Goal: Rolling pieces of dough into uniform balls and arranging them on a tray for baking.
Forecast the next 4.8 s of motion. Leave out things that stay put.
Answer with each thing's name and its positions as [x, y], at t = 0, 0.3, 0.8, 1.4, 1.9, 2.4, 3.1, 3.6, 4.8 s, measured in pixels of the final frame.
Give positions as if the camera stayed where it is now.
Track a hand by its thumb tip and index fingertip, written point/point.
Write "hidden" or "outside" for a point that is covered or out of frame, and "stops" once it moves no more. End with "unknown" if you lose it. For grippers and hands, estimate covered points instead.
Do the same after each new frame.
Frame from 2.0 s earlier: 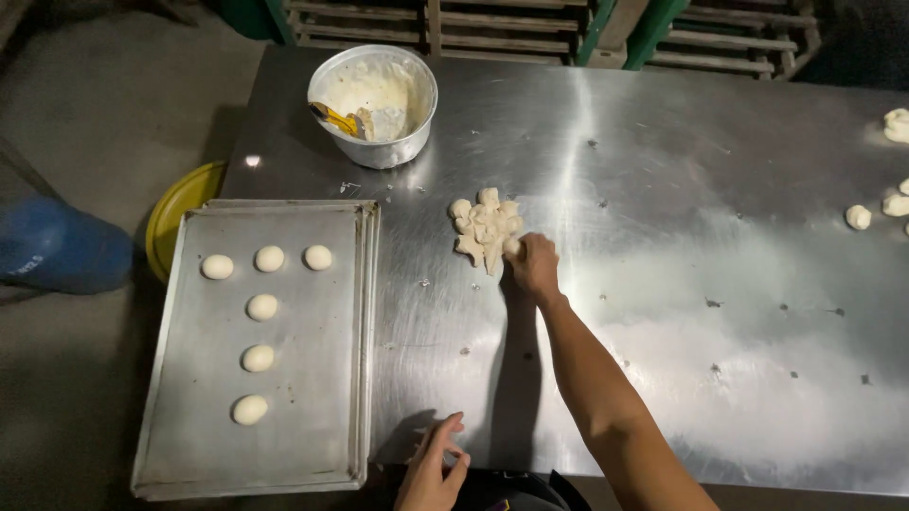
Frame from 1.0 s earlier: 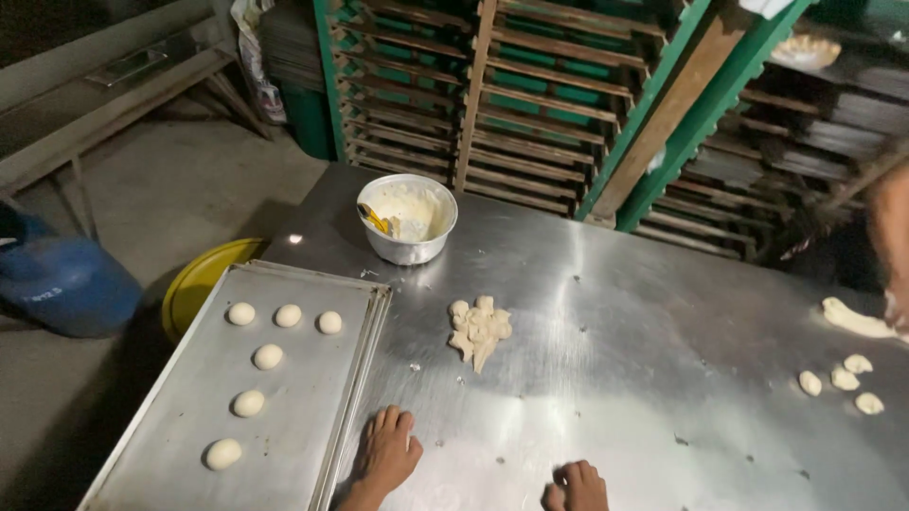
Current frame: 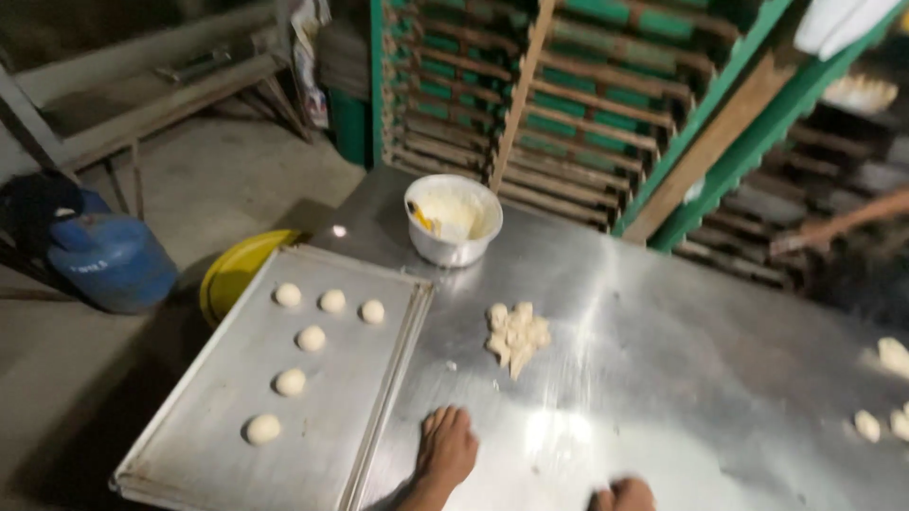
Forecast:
dough ball: hidden hidden hidden hidden [467, 483] [457, 500] [259, 385] [261, 335] [284, 321]
dough ball: hidden hidden hidden hidden [567, 500] [565, 504] [386, 414] [352, 351] [372, 340]
left hand: [468, 437]/[465, 429] [499, 500]/[501, 489] [474, 430]/[472, 422] [454, 475]/[454, 461] [464, 499]/[468, 468] outside/[455, 484] [285, 404]/[279, 382] [282, 353]/[272, 329] [241, 430]/[220, 397]

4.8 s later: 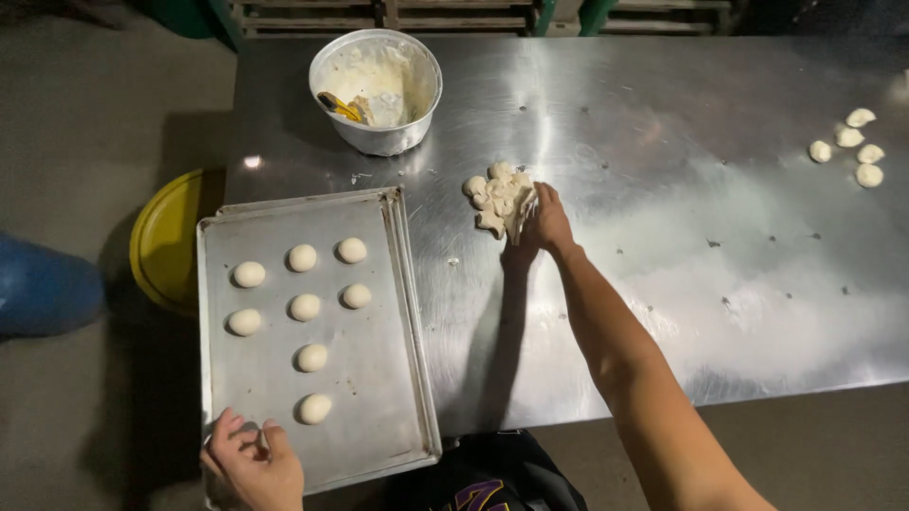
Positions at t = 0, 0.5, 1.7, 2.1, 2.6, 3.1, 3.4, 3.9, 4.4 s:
dough ball: hidden [521, 216] [509, 387] [487, 375] [473, 378] [461, 381] hidden hidden hidden
dough ball: hidden hidden [636, 421] [679, 425] hidden hidden hidden hidden hidden
left hand: [271, 426]/[228, 412] [389, 424]/[366, 400] [512, 390]/[504, 385] [492, 377]/[480, 371] [480, 322]/[468, 320] [467, 373]/[458, 362] [477, 298]/[471, 293] [472, 374]/[467, 362] [524, 333]/[521, 318]
right hand: [528, 223]/[535, 182] [521, 224]/[526, 208] [650, 424]/[639, 412] [663, 422]/[665, 418] [582, 315]/[585, 305] [639, 363]/[636, 349] [588, 288]/[590, 279] [630, 358]/[625, 346] [583, 334]/[579, 320]

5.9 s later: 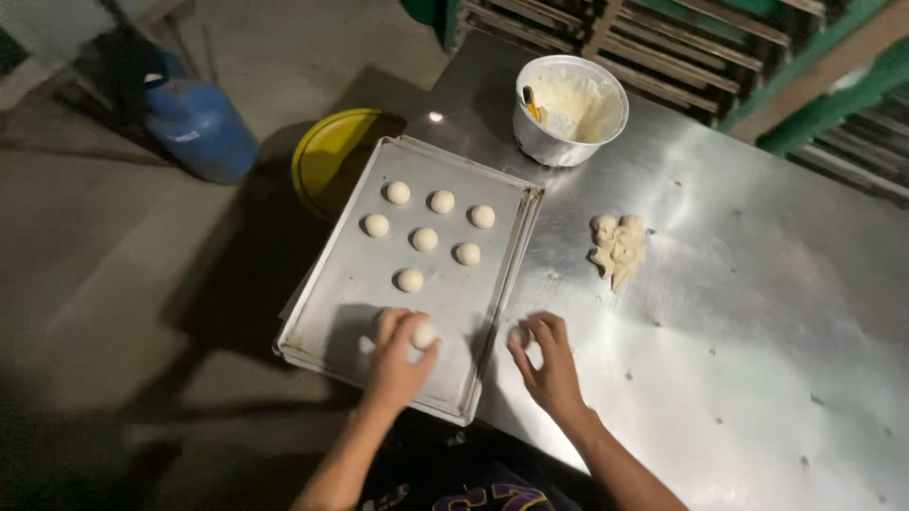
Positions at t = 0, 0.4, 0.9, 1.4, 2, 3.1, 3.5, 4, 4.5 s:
dough ball: [423, 335] [360, 269] [364, 264] stops
dough ball: [520, 336] [451, 290] [453, 287] [465, 294] stops
dough ball: hidden hidden hidden hidden [608, 268] [553, 375] [545, 373] [536, 371] [550, 349]
dough ball: hidden hidden hidden hidden hidden [634, 232] [629, 235] [663, 350] [637, 415]
left hand: [438, 346]/[426, 321] [374, 278]/[361, 252] [378, 275]/[362, 253] [368, 305]/[343, 264] [461, 346]/[450, 314] [559, 378]/[554, 364] [546, 369]/[542, 352] [533, 375]/[530, 356] [556, 356]/[547, 333]
right hand: [512, 346]/[523, 325] [440, 299]/[453, 275] [444, 293]/[460, 277] [583, 337]/[600, 322] [598, 286]/[602, 259] [656, 292]/[663, 265] [627, 244]/[623, 225] [660, 348]/[665, 345] [627, 407]/[632, 405]

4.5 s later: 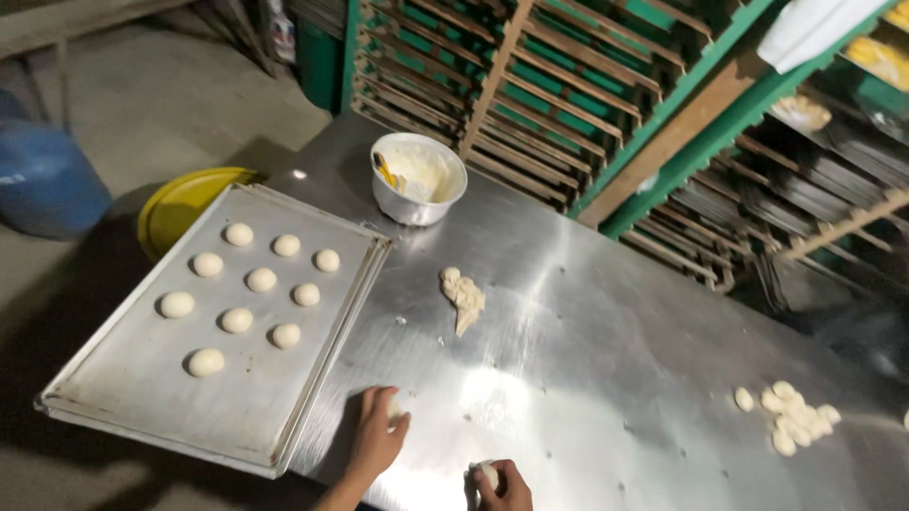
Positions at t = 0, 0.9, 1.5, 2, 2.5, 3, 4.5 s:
dough ball: [487, 476] hidden hidden hidden hidden hidden [501, 449]
left hand: [403, 414]/[394, 389] [364, 419]/[358, 411] [407, 470]/[411, 456] [428, 382]/[426, 373] [382, 448]/[388, 440] [436, 405]/[436, 393] [484, 472]/[481, 432]
right hand: [480, 469]/[487, 467] [489, 493]/[497, 486] [467, 489]/[473, 472] [515, 427]/[519, 419] [511, 491]/[513, 482] [481, 439]/[484, 425] [485, 463]/[512, 442]

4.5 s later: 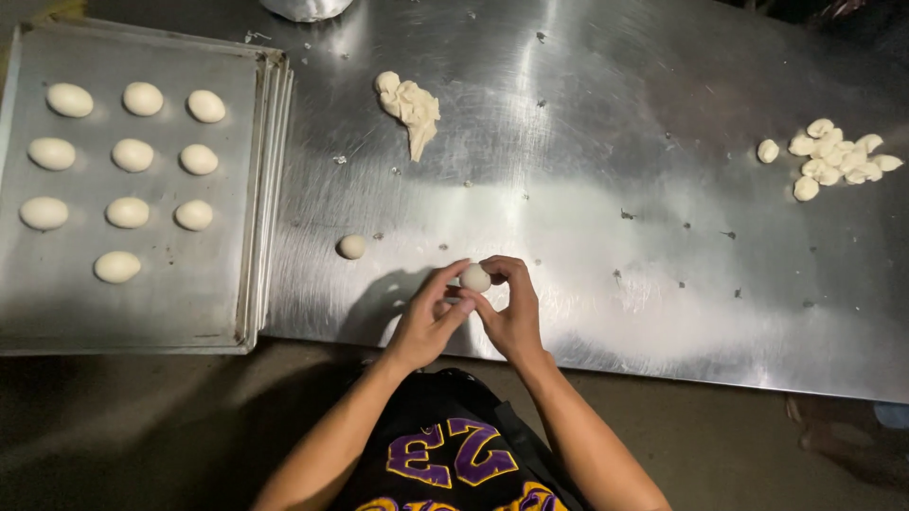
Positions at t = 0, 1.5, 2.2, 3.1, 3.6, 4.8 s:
dough ball: [351, 246] [351, 246] [195, 291] [39, 267] stops
dough ball: [476, 278] [478, 333] [336, 303] [205, 266] [80, 275] [84, 288]
left hand: [464, 302]/[454, 262] [435, 305]/[424, 276] [218, 297]/[204, 271] [151, 294]/[146, 259] [55, 287]/[92, 257] [45, 313]/[44, 269]
right hand: [464, 292]/[489, 266] [468, 345]/[471, 319] [328, 313]/[337, 284] [203, 285]/[216, 248] [117, 309]/[126, 288] [120, 309]/[137, 299]

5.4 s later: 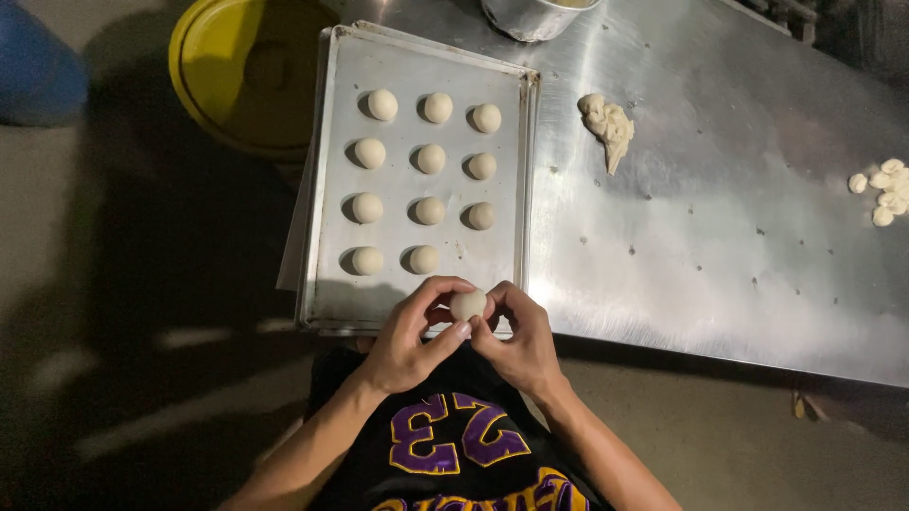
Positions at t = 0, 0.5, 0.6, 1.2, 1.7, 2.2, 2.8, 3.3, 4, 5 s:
dough ball: [469, 304] [456, 300] [456, 303] [453, 303] [450, 295] [454, 288] [561, 353] hidden hidden [593, 290]
left hand: [467, 324]/[472, 292] [459, 314]/[459, 288] [461, 318]/[461, 291] [452, 308]/[454, 288] [446, 299]/[447, 278] [459, 306]/[455, 275] [543, 364]/[576, 345] [505, 315]/[508, 274] [271, 485]/[265, 482] [301, 397]/[288, 383]
right hand: [471, 322]/[482, 316] [464, 317]/[475, 304] [463, 320]/[474, 309] [478, 316]/[475, 309] [482, 313]/[487, 310] [521, 329]/[518, 330] [568, 366]/[576, 320] [585, 301]/[590, 286] [589, 282]/[597, 269] [574, 292]/[584, 278]

